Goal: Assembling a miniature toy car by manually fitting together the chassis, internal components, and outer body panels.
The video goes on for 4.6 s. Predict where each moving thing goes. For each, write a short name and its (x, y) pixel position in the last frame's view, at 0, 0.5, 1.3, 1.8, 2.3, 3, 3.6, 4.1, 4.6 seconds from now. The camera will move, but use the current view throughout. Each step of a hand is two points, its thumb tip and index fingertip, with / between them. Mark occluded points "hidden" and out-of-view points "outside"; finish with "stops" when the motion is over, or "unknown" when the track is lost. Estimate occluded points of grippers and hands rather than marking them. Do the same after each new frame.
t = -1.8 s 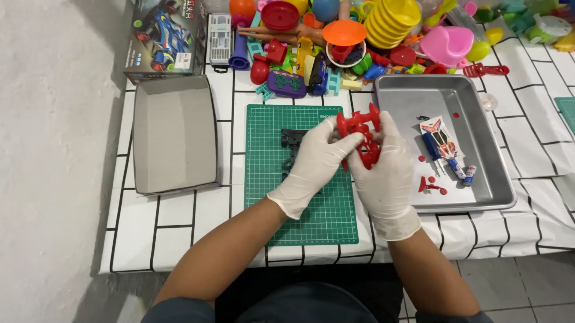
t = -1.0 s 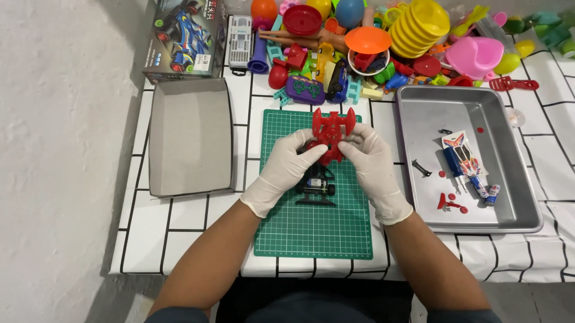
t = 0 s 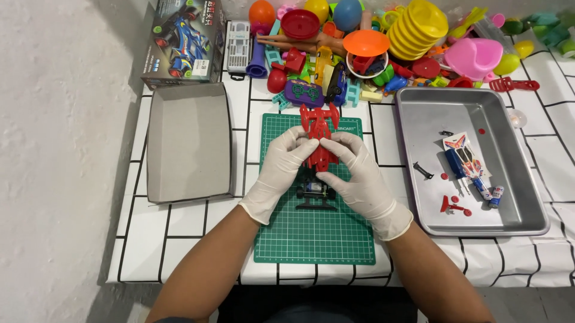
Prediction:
red toy car body shell: (320, 135) (326, 140) (345, 140) (334, 167) (329, 164) (331, 182) (363, 157) (348, 165) (351, 164)
left hand: (320, 141)/(319, 130) (326, 146)/(325, 138) (316, 142)/(318, 131) (306, 146)/(301, 137) (300, 145)/(299, 151) (306, 149)/(308, 153) (313, 141)/(311, 143) (303, 142)/(305, 145) (304, 138)/(309, 139)
right hand: (317, 174)/(322, 139) (321, 160)/(337, 137) (340, 149)/(355, 127) (333, 175)/(335, 154) (327, 171)/(329, 152) (333, 196)/(338, 173) (364, 165)/(375, 143) (342, 175)/(356, 158) (440, 176)/(430, 165)

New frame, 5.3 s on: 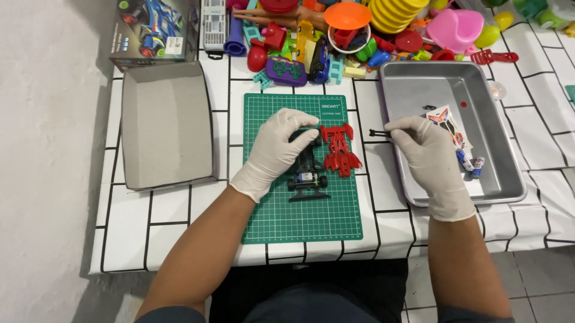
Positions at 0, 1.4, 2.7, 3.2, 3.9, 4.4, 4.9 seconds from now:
black plastic retaining bar: (380, 134) (298, 151) (303, 155) (303, 155) (300, 154) hidden hidden
left hand: (317, 131)/(316, 123) (295, 147)/(295, 148) (296, 157)/(294, 157) (296, 157)/(294, 156) (292, 157)/(292, 155) (287, 149)/(294, 151) (288, 148)/(295, 152)
right hand: (394, 130)/(388, 121) (309, 156)/(304, 152) (315, 156)/(310, 152) (316, 159)/(310, 154) (318, 159)/(309, 155) (307, 160)/(302, 154) (309, 160)/(304, 156)

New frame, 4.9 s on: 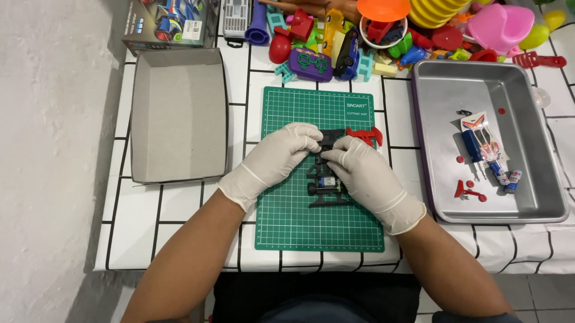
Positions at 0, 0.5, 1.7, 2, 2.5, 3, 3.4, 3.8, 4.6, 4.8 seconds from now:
red toy car body shell: (366, 138) (363, 155) (368, 150) (348, 155) (335, 165) (335, 164) (336, 160) (334, 155) (325, 115) (322, 116)
black toy car chassis with motor and wheels: (325, 169) (325, 169) (325, 169) (325, 169) (327, 168) (331, 168) (334, 165) (331, 160) (323, 122) (321, 123)
left hand: (309, 150)/(317, 154) (310, 143)/(320, 129) (315, 146)/(325, 125) (316, 148)/(324, 116) (316, 149)/(326, 114) (319, 157)/(328, 112) (320, 154)/(328, 111) (318, 154)/(323, 104) (329, 110)/(309, 90) (330, 107)/(310, 90)
right hand: (331, 164)/(326, 159) (370, 146)/(365, 133) (363, 177)/(374, 142) (348, 190)/(353, 146) (336, 199)/(342, 157) (338, 195)/(345, 154) (336, 192)/(346, 151) (332, 188)/(344, 145) (331, 140)/(330, 104) (337, 147)/(329, 113)

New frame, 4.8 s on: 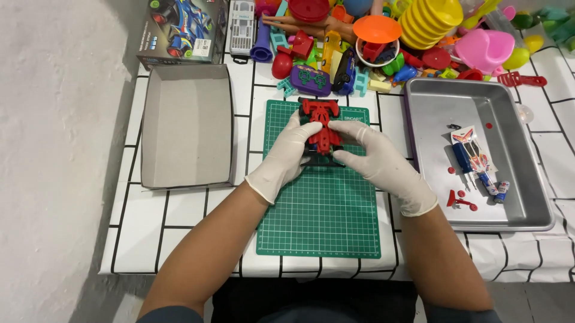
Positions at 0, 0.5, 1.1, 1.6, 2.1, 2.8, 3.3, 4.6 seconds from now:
red toy car body shell: (322, 127) (323, 127) (325, 124) (333, 118) (331, 127) (335, 129) (334, 128) (323, 126)
black toy car chassis with motor and wheels: (321, 133) (322, 133) (324, 131) (332, 124) (330, 133) (335, 136) (334, 136) (324, 134)
small black body lock clip: (454, 127) (454, 127) (454, 127) (454, 127) (454, 127) (454, 127) (451, 127) (349, 147)
left hand: (329, 119)/(310, 103) (334, 124)/(309, 107) (338, 141)/(324, 115) (342, 143)/(328, 110) (341, 150)/(331, 119) (339, 137)/(336, 119) (337, 137)/(335, 119) (337, 127)/(326, 121)
right hand: (336, 156)/(328, 124) (337, 149)/(327, 131) (339, 151)/(333, 131) (339, 139)/(344, 123) (333, 144)/(338, 129) (468, 123)/(459, 121) (461, 125)/(452, 129) (345, 152)/(346, 135)

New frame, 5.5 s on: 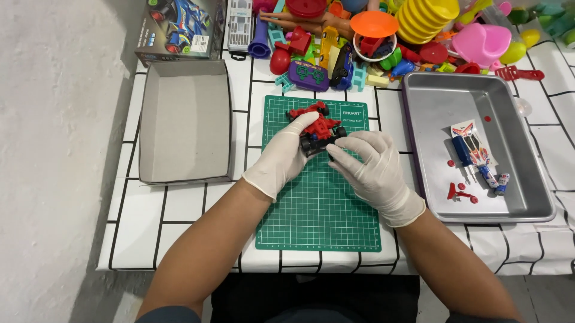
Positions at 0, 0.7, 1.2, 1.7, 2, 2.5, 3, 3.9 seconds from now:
red toy car body shell: (316, 122) (308, 109) (316, 112) (318, 115) (316, 115) (310, 112) (311, 113) (317, 122)
black toy car chassis with motor and wheels: (317, 131) (311, 119) (317, 120) (319, 123) (318, 124) (311, 121) (313, 122) (318, 132)
small black body lock clip: hidden (372, 134) (420, 185) hidden hidden hidden hidden hidden
left hand: (321, 110)/(315, 118) (314, 104)/(308, 107) (317, 112)/(314, 105) (327, 113)/(317, 109) (327, 113)/(316, 110) (319, 109)/(310, 106) (319, 110)/(310, 108) (328, 117)/(320, 119)
right hand: (333, 155)/(329, 141) (370, 135)/(365, 126) (423, 174)/(410, 181) (423, 191)/(410, 187) (418, 186)/(402, 178) (349, 176)/(342, 168) (347, 172)/(344, 171) (331, 164)/(330, 163)

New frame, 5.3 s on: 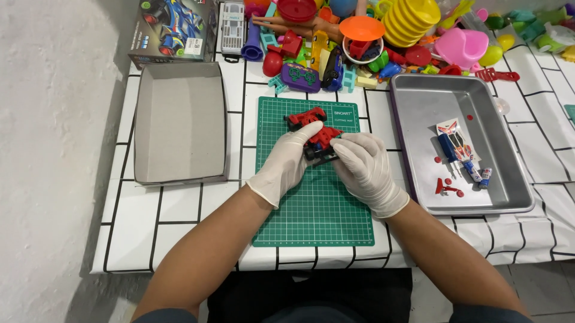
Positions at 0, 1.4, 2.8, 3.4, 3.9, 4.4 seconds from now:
right hand: (338, 141)/(336, 133) (348, 148)/(338, 141) (333, 156)/(327, 150) (331, 154)/(330, 150) (330, 151)/(331, 150) (326, 163)/(330, 145)

